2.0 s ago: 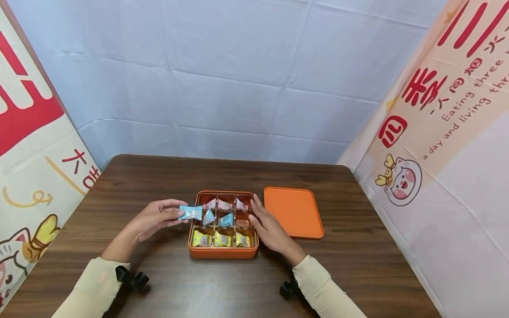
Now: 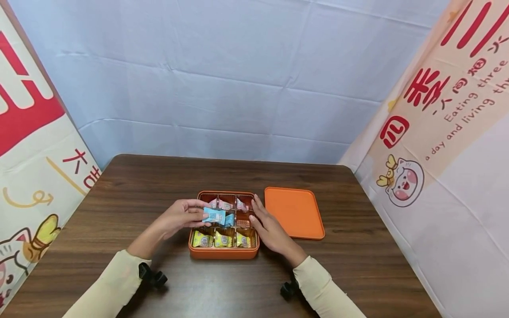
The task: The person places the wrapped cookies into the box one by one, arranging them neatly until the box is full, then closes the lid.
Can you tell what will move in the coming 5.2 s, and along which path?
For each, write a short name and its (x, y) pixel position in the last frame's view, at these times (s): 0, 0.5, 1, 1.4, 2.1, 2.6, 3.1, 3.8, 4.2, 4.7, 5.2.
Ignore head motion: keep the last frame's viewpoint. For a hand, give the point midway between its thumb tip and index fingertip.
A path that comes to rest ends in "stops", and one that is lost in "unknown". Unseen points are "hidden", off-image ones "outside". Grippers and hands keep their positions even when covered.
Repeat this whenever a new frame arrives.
blue wrapped cookie: (214, 216) (220, 217) (225, 218) (227, 217) (233, 218) (238, 217) (242, 217) stops
left hand: (215, 211) (220, 212) (225, 212) (227, 211) (234, 212) (240, 212) (243, 213) (246, 213) (247, 213) (246, 211) (252, 196)

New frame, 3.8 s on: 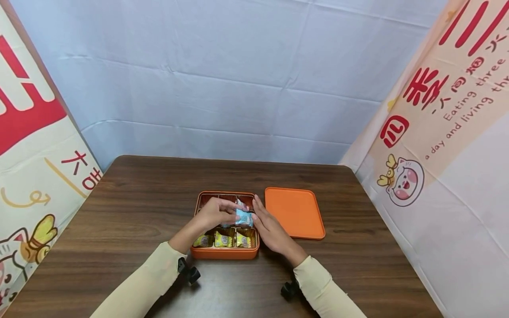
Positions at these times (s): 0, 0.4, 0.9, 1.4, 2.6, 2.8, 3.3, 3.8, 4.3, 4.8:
left hand: (247, 213) (248, 214) (246, 212) (253, 197) (284, 213) (285, 212) (284, 210) stops

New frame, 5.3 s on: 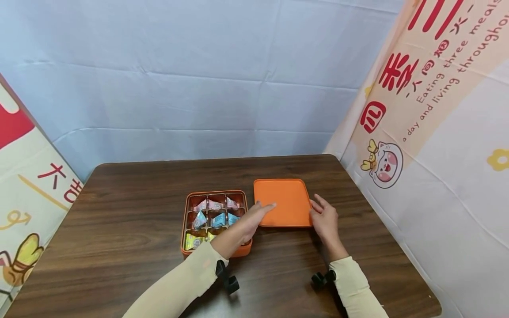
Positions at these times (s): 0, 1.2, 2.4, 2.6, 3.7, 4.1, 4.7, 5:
orange square lid: (283, 202) (286, 198) (274, 191) (269, 192) (240, 202) (234, 204) (226, 205) (223, 203)
left hand: (273, 202) (269, 198) (251, 192) (246, 193) (215, 203) (208, 206) (198, 207) (196, 205)
right hand: (319, 201) (325, 196) (312, 193) (307, 193) (278, 199) (272, 201) (264, 202) (262, 201)

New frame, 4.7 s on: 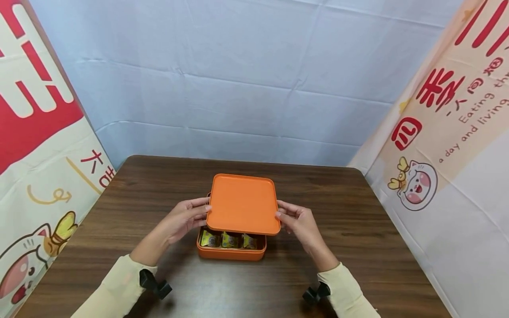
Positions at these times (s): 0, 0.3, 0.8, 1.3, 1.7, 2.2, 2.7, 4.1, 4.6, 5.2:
orange square lid: (243, 204) (241, 203) (238, 197) (238, 196) (239, 196) (239, 194) (237, 202) (233, 213) (233, 218) (233, 220)
left hand: (217, 203) (214, 200) (211, 195) (210, 193) (210, 195) (208, 194) (207, 195) (209, 206) (210, 213) (211, 214)
right hand: (281, 207) (280, 205) (278, 201) (279, 201) (280, 201) (280, 201) (281, 202) (270, 208) (268, 214) (267, 216)

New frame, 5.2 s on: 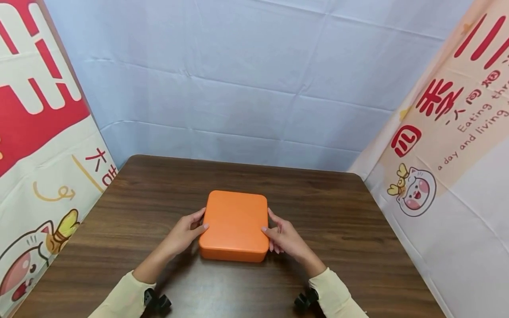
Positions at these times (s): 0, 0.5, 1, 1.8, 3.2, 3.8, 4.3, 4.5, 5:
left hand: (214, 215) (210, 214) (206, 229) (212, 233) (212, 201) (219, 194) (218, 194) (217, 197) (214, 210)
right hand: (269, 218) (272, 214) (274, 197) (266, 196) (273, 215) (269, 229) (270, 229) (270, 224) (268, 213)

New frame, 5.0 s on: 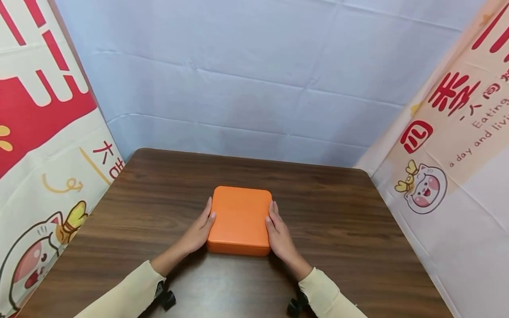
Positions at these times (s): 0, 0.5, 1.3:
orange square lid: (240, 216) (250, 218) (257, 218)
orange compartment box: (239, 251) (248, 253) (256, 252)
left hand: (220, 205) (228, 206) (235, 206)
right hand: (274, 209) (283, 211) (290, 210)

